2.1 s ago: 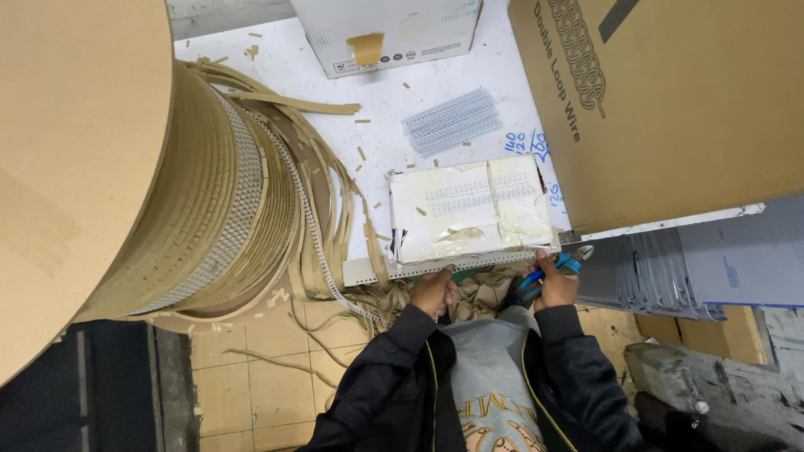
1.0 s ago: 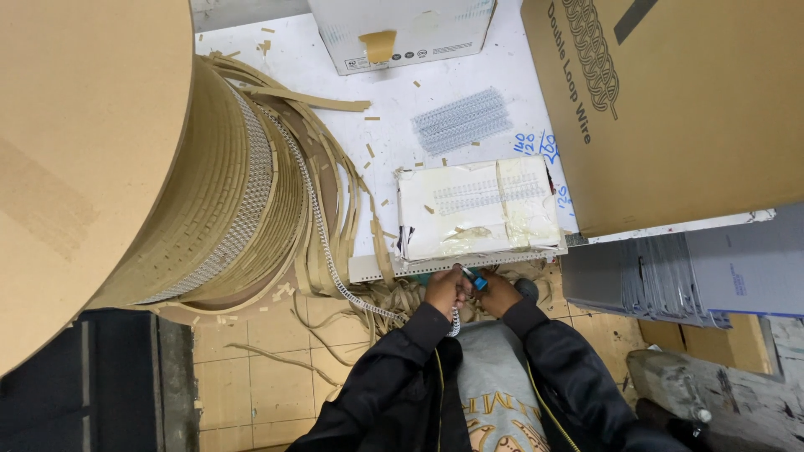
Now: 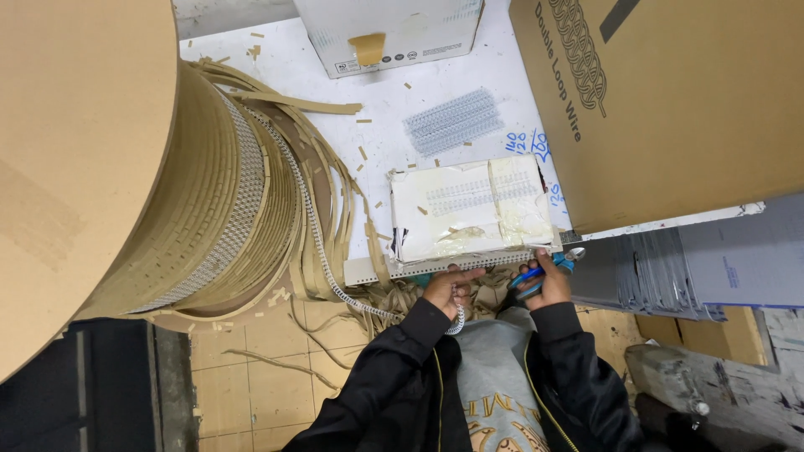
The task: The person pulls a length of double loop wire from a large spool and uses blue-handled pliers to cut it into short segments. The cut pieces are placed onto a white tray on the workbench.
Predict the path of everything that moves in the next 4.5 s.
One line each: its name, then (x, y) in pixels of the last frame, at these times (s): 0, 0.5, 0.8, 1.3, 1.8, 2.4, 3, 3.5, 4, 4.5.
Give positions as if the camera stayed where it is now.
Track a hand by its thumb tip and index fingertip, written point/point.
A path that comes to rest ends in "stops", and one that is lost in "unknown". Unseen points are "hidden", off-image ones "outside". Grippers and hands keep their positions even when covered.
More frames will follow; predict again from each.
blue-handled cutting pliers: (553, 264) (560, 266) (560, 262) (560, 268) (562, 271) (565, 221) (517, 255) (537, 274) (523, 274) (515, 282)
long strand of double loop wire: (354, 303) (356, 304) (356, 304) (357, 305) (358, 304) (347, 304) (352, 302) (359, 302) (352, 317) (325, 331)
short double loop wire segment: (495, 260) (501, 267) (500, 277) (502, 275) (502, 281) (482, 209) (477, 198) (477, 198) hidden hidden
left hand: (469, 277)/(458, 274) (463, 269)/(464, 273) (466, 275)/(469, 275) (469, 272)/(469, 269) (469, 280)/(475, 279) (445, 229)/(444, 211) (463, 246)/(484, 254) (493, 283)/(489, 295) (423, 318)/(418, 319) (392, 320)/(387, 315)
right hand: (538, 248)/(537, 258) (541, 259)/(541, 264) (538, 259)/(536, 262) (538, 268)/(535, 271) (540, 267)/(537, 270) (544, 218)/(534, 213) (490, 272)/(490, 264) (516, 267)/(520, 271) (498, 272)/(504, 272) (490, 280)/(494, 277)

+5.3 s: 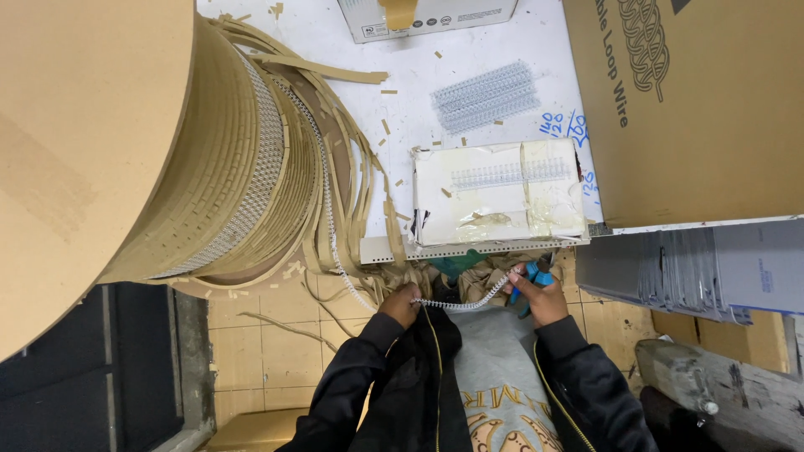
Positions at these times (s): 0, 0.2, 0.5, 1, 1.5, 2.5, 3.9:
blue-handled cutting pliers: (534, 274) (543, 274) (538, 274) (547, 271) (587, 259) (553, 270) (583, 261)
long strand of double loop wire: (364, 300) (360, 306) (359, 306) (362, 296) (366, 287) (376, 280) (380, 278)
left hand: (418, 299)/(418, 295) (412, 297)/(416, 295) (407, 307)/(410, 302) (430, 300)/(430, 291) (483, 278)/(482, 278) (473, 251)/(476, 269) (484, 253)/(485, 258)
right hand: (507, 273)/(512, 270) (519, 271)/(524, 271) (514, 275)/(519, 273) (524, 266)/(528, 266) (571, 239)/(571, 246) (537, 257)/(530, 282) (571, 240)/(564, 251)

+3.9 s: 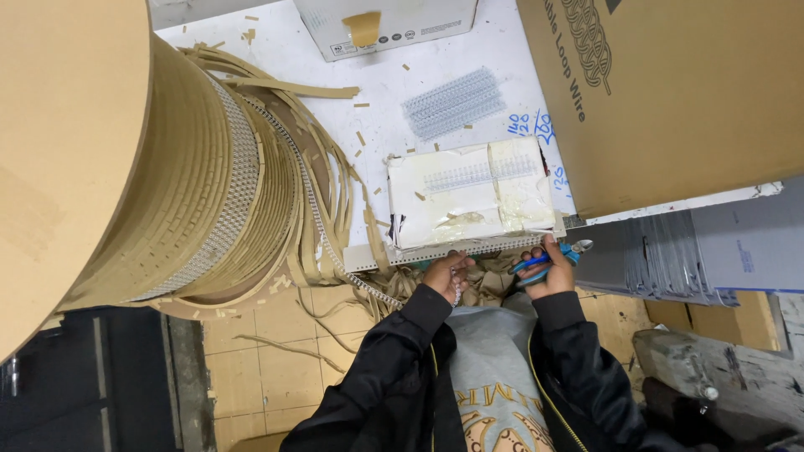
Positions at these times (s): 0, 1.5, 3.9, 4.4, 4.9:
blue-handled cutting pliers: (560, 254) (501, 269) (522, 301) (485, 288) (519, 314)
long strand of double loop wire: (364, 286) (363, 288) hidden hidden outside
short double loop wire segment: (502, 246) (479, 185) hidden hidden hidden
left hand: (465, 254)/(465, 259) (484, 245)/(495, 257) unknown
right hand: (547, 234)/(542, 246) (471, 288)/(475, 282) (509, 302)/(498, 299) (474, 286)/(460, 286) (498, 316)/(487, 311)

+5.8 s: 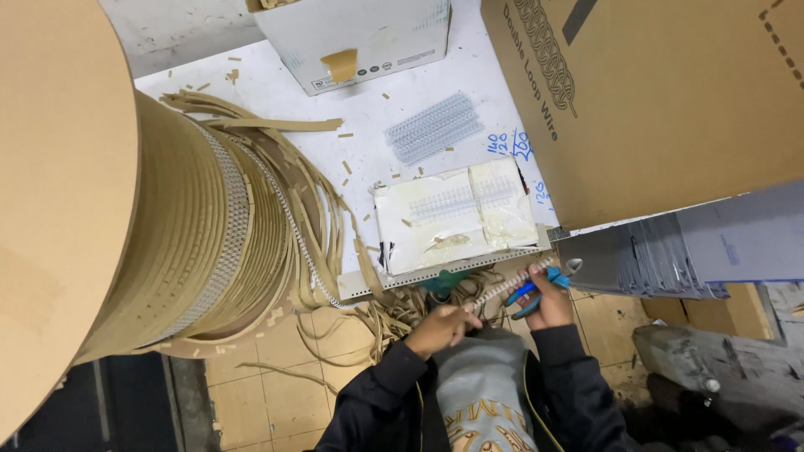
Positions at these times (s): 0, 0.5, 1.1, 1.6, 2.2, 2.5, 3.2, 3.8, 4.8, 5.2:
blue-handled cutting pliers: (550, 277) (543, 262) (540, 266) (481, 290) (468, 282) (479, 288) (553, 259) (538, 223) (548, 263) (550, 259)
short double loop wire segment: hidden hidden hidden hidden hidden (502, 253) (495, 257) (463, 214) (466, 211) hidden
left hand: (468, 303)/(480, 321) (452, 281)/(449, 295) (447, 273)/(449, 292) (447, 272)/(454, 288) (453, 269)/(456, 273) (460, 264)/(455, 276) (461, 268)/(465, 269) (428, 232)/(432, 220) (473, 296)/(471, 307) (450, 280)/(448, 297)
right hand: (531, 263)/(532, 265) (524, 246)/(525, 253) (523, 250)/(519, 264) (465, 298)/(470, 290) (464, 294)/(468, 295) (463, 293)/(473, 300) (533, 243)/(532, 253) (522, 216)/(505, 216) (524, 247)/(531, 253) (526, 245)/(533, 249)

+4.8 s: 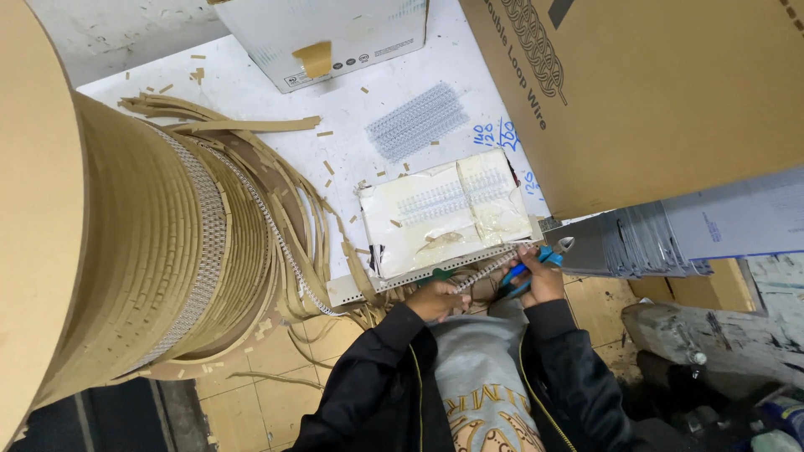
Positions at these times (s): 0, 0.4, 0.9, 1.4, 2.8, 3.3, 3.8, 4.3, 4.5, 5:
blue-handled cutting pliers: (541, 257) (543, 252) (521, 272) (468, 287) (543, 254) (556, 257) (536, 211) (485, 290) (520, 267) (546, 250)
short double loop wire segment: hidden hidden hidden hidden (486, 255) (493, 271) (460, 216) (454, 215) hidden hidden
left hand: (468, 296)/(466, 308) (443, 282)/(442, 299) (440, 271)/(445, 292) (442, 274)/(451, 280) (445, 267)/(456, 266) (459, 282)/(463, 274) (417, 239)/(413, 220) (471, 268)/(484, 286) (480, 285)/(478, 293) (442, 285)/(437, 300)
right hand: (516, 243)/(523, 248) (518, 240)/(525, 244) (503, 263)/(504, 278) (459, 297)/(464, 289) (529, 239)/(524, 249) (533, 249)/(532, 251) (514, 208)/(501, 204) (455, 302)/(458, 300) (496, 262)/(501, 266) (517, 245)/(525, 245)

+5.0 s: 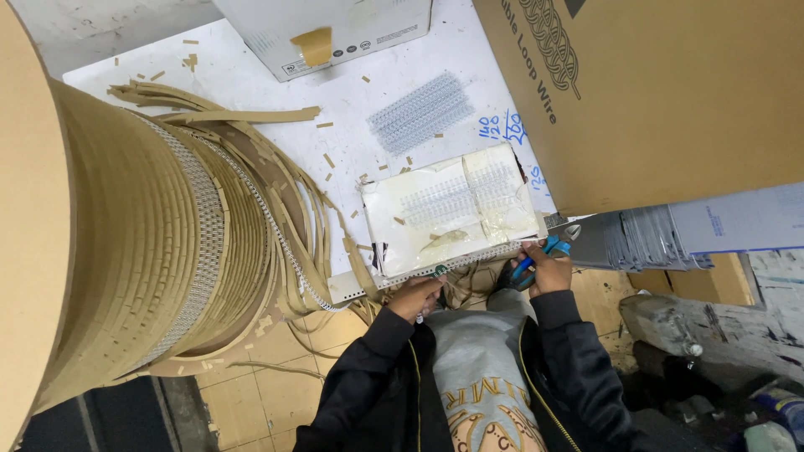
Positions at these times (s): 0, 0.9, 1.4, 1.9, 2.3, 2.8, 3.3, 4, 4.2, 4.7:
blue-handled cutting pliers: (550, 246) (466, 278) (477, 285) (547, 253) (562, 258) (557, 217) (508, 284) (550, 250) stops
short double loop wire segment: hidden hidden (499, 250) (489, 255) (499, 273) (462, 222) (464, 214) hidden hidden hidden
left hand: (444, 281)/(439, 296) (447, 270)/(456, 277) (458, 264)/(455, 277) (454, 265)/(455, 269) (467, 282)/(471, 278) (423, 240)/(419, 220) (475, 260)/(487, 263) (456, 293)/(448, 302) (444, 280)/(448, 289) (443, 270)/(446, 289)
right hand: (521, 240)/(530, 241) (470, 289)/(468, 269) (462, 287)/(475, 298) (530, 237)/(525, 246) (537, 248)/(535, 255) (537, 209)/(519, 209) (475, 294)/(479, 286) (521, 239)/(530, 240) (522, 239)/(532, 237) (529, 238)/(532, 244)

